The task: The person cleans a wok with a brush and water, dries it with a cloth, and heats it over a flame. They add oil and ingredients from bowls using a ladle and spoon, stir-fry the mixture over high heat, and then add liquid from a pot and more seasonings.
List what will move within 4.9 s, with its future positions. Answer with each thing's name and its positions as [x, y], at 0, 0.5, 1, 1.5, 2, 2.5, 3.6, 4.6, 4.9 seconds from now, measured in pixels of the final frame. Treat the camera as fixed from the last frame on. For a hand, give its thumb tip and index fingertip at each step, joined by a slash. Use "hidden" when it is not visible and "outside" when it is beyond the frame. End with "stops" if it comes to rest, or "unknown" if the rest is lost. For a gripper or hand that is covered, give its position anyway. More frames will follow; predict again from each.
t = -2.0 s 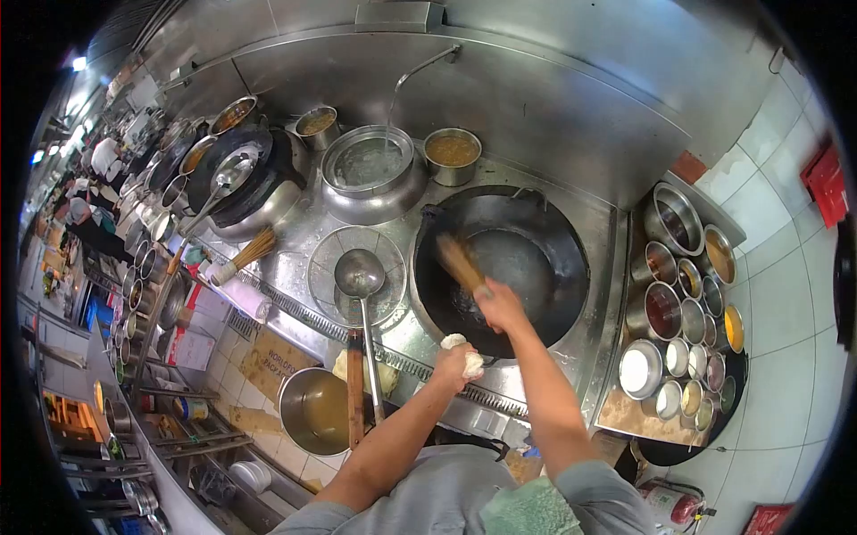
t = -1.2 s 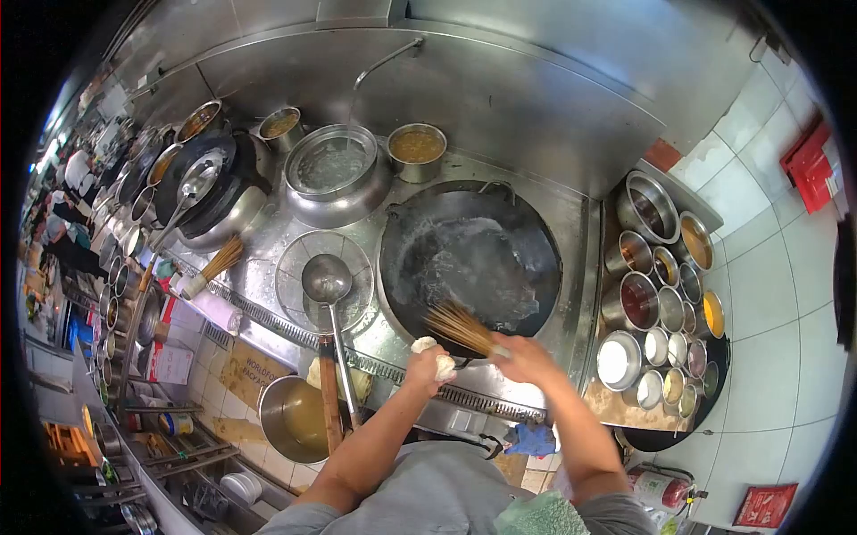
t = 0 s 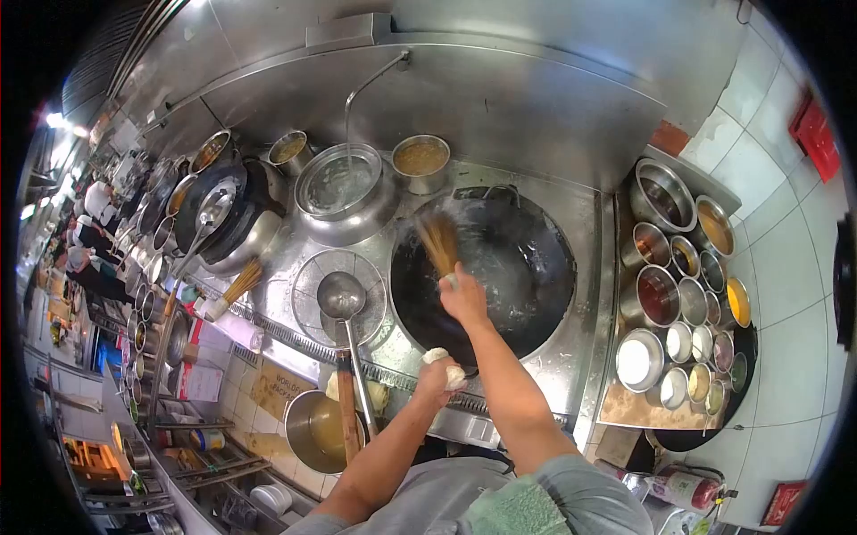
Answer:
black wok: [483, 278] [441, 294] [450, 314] [463, 301] [472, 318] [474, 323] [502, 315] [564, 325] [500, 307]
bamboo wok brush: [442, 250] [373, 363] [495, 325] [553, 390] [576, 436] [555, 466] [568, 498] [629, 360] [557, 396]
small white cloth: [446, 366] [449, 359] [457, 351] [449, 362] [428, 393] [418, 400] [424, 389] [457, 390] [419, 380]
left hand: [453, 363]/[452, 361] [452, 354]/[454, 357] [456, 346]/[456, 346] [454, 354]/[453, 350] [437, 391]/[436, 385] [430, 400]/[426, 391] [434, 390]/[414, 376] [468, 403]/[445, 377] [430, 384]/[405, 366]
right hand: [444, 281]/[459, 265] [454, 343]/[456, 323] [533, 304]/[540, 295] [571, 405]/[587, 382] [572, 438]/[575, 423] [532, 437]/[538, 414] [516, 447]/[524, 419] [569, 326]/[579, 305] [557, 414]/[552, 399]

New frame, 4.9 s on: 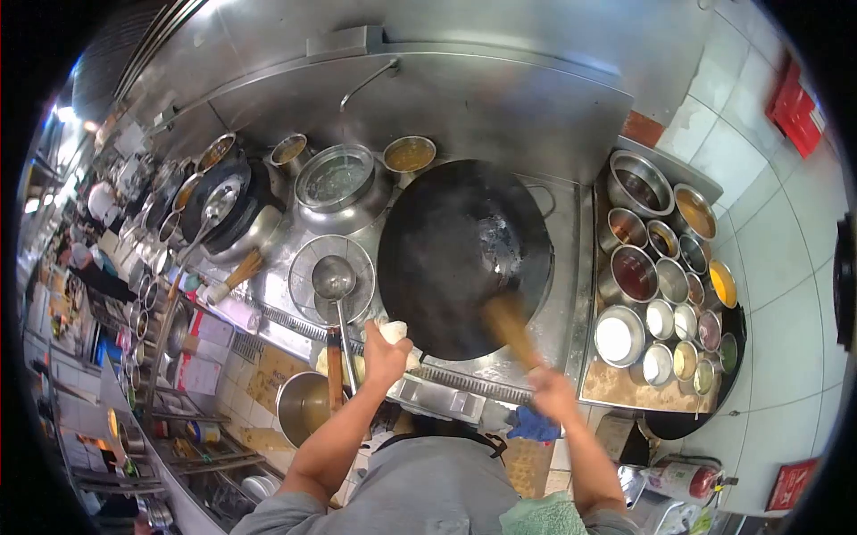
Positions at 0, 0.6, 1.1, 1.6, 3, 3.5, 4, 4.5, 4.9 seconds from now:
black wok: [463, 259] [447, 258] [435, 255] [438, 257] [439, 254] [439, 254] [439, 254] [439, 254] [446, 268]
bamboo wok brush: [516, 334] [562, 65] [512, 246] [461, 290] [536, 361] stops
small white cloth: [396, 337] [427, 335] [430, 335] [427, 333] [328, 405] [376, 378] [392, 350] [432, 340] [421, 347]
long steel ladle: [341, 318] [341, 318] [341, 318] [341, 318] [364, 282] [340, 205] [349, 229] [463, 334] [515, 343]
left hand: [406, 341]/[385, 325] [431, 329]/[428, 329] [432, 329]/[424, 334] [435, 329]/[426, 332] [340, 408]/[339, 398] [384, 381]/[367, 364] [375, 328]/[399, 335] [428, 316]/[438, 328] [429, 339]/[430, 336]
right hand: [535, 383]/[529, 369] [555, 108]/[586, 100] [514, 268]/[517, 254] [481, 297]/[485, 294] [365, 362]/[372, 347] [310, 227]/[314, 227] [338, 256]/[322, 253] [461, 402]/[462, 379] [488, 445]/[505, 409]

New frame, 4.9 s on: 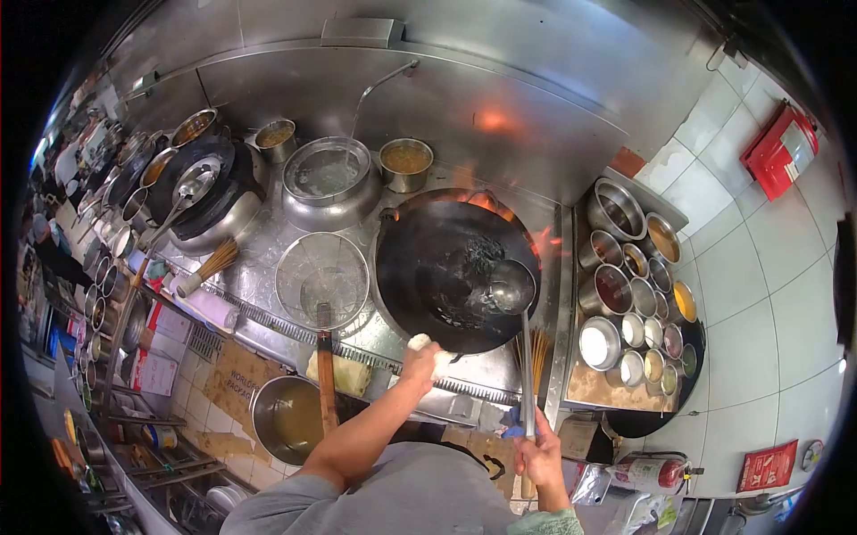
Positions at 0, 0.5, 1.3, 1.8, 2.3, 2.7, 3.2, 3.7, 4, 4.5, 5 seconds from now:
black wok: [458, 276] [458, 301] [492, 275] [495, 273] [454, 268] [454, 249] [450, 271] stops
small white cloth: [430, 352] [399, 372] [410, 327] [422, 334] [417, 350] [430, 335] [439, 337] [434, 339] [435, 340] [390, 390] hidden
long steel ladle: [525, 348] [515, 335] [540, 334] [545, 339] [386, 199] [334, 190] [346, 192] [462, 301] [509, 325] [385, 200] [323, 175]
left hand: [439, 344]/[439, 341] [414, 363]/[410, 358] [427, 333]/[403, 310] [439, 337]/[410, 313] [420, 345]/[408, 346] [430, 328]/[414, 337] [438, 330]/[422, 339] [437, 333]/[436, 334] [436, 330]/[435, 333] [392, 390]/[372, 376] [394, 400]/[367, 373]
right hand: [519, 440]/[528, 407] [520, 436]/[534, 403] [537, 425]/[554, 392] [535, 422]/[551, 396] [411, 259]/[413, 225] [323, 196]/[325, 199] [357, 192]/[348, 198] [521, 334]/[500, 331] [551, 371]/[543, 353] [407, 256]/[403, 221] [334, 182]/[340, 181]

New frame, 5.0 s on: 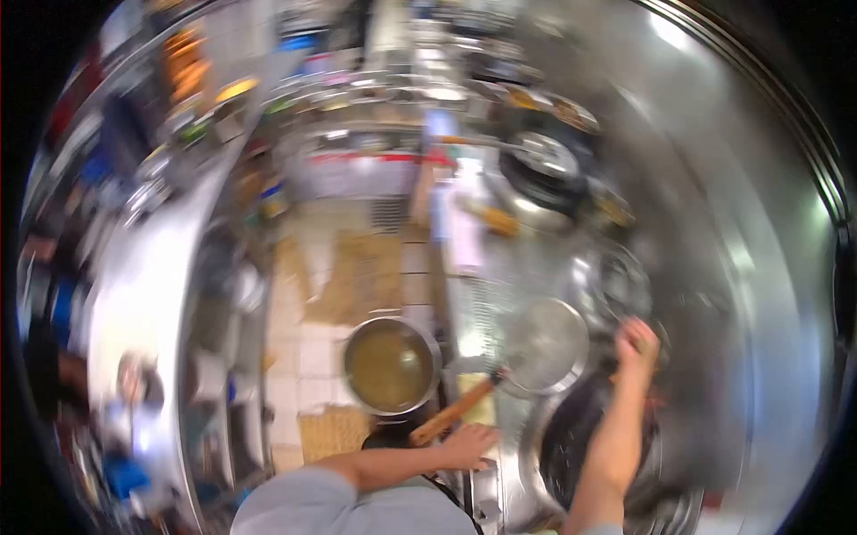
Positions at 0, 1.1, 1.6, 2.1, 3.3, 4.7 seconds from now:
long steel ladle: [627, 297] hidden hidden outside [614, 330] [572, 435]
green cleaning cloth: hidden hidden [224, 466] [396, 437] [583, 451] [583, 451]

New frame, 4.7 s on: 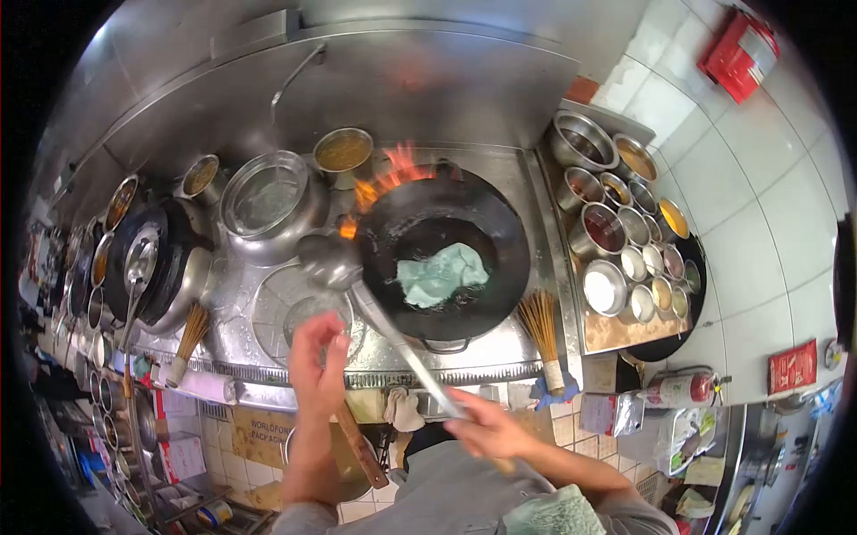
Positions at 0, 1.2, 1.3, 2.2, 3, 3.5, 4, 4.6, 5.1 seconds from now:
long steel ladle: [388, 332] [322, 351] stops
green cleaning cloth: [441, 274] [441, 274] [441, 274] [441, 274] [448, 267] [432, 264] [439, 267] [433, 276] [449, 241]
small metal spoon: hidden [653, 264] [661, 264] [650, 310] [504, 254] [652, 308] [647, 314] stops
left hand: [346, 337]/[340, 317] [549, 345]/[541, 336] [548, 348]/[540, 340] [554, 358]/[548, 347] [443, 275]/[442, 264] [450, 271]/[452, 269] [430, 279]/[432, 271] [415, 262]/[411, 259] [417, 268]/[412, 256]
right hand: [450, 428]/[443, 389] [666, 274]/[664, 275] [671, 274]/[670, 273] [674, 319]/[670, 320] [532, 265]/[531, 264] [666, 320]/[665, 322] [629, 297]/[630, 284] [436, 265]/[425, 252] [446, 274]/[433, 257]

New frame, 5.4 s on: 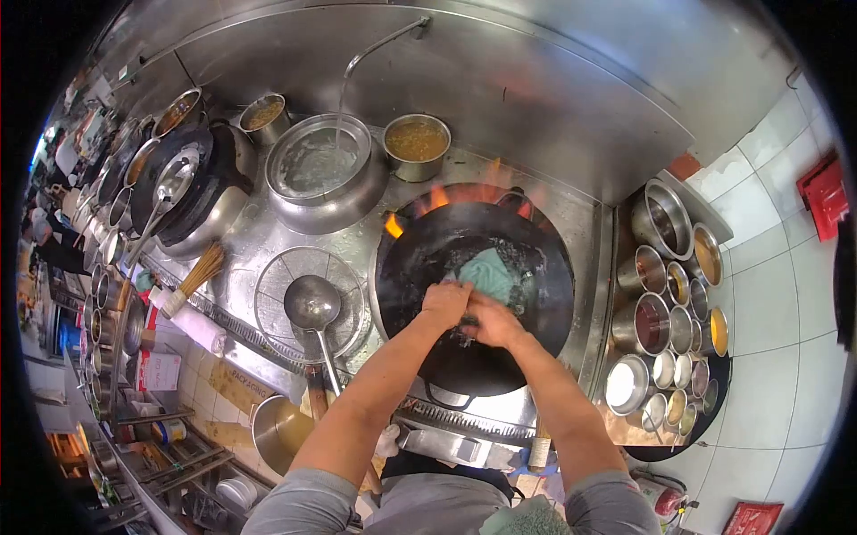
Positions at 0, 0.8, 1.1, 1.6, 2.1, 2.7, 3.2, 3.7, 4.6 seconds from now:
green cleaning cloth: [485, 278] [471, 276] [473, 288] [498, 294] [490, 294] [498, 298] [497, 309] [481, 290] [495, 301]
left hand: [459, 305]/[461, 294] [460, 298]/[458, 277] [453, 289]/[451, 286] [502, 269]/[512, 263] [491, 287]/[494, 276] [485, 268]/[494, 276] [505, 284]/[509, 282] [495, 325]/[497, 319] [481, 272]/[489, 281]
right hand: [470, 331]/[462, 308] [486, 299]/[484, 293] [492, 308]/[487, 292] [490, 305]/[493, 292] [482, 300]/[488, 285] [509, 298]/[506, 287] [513, 281]/[507, 275] [486, 260]/[483, 284] [490, 308]/[492, 294]

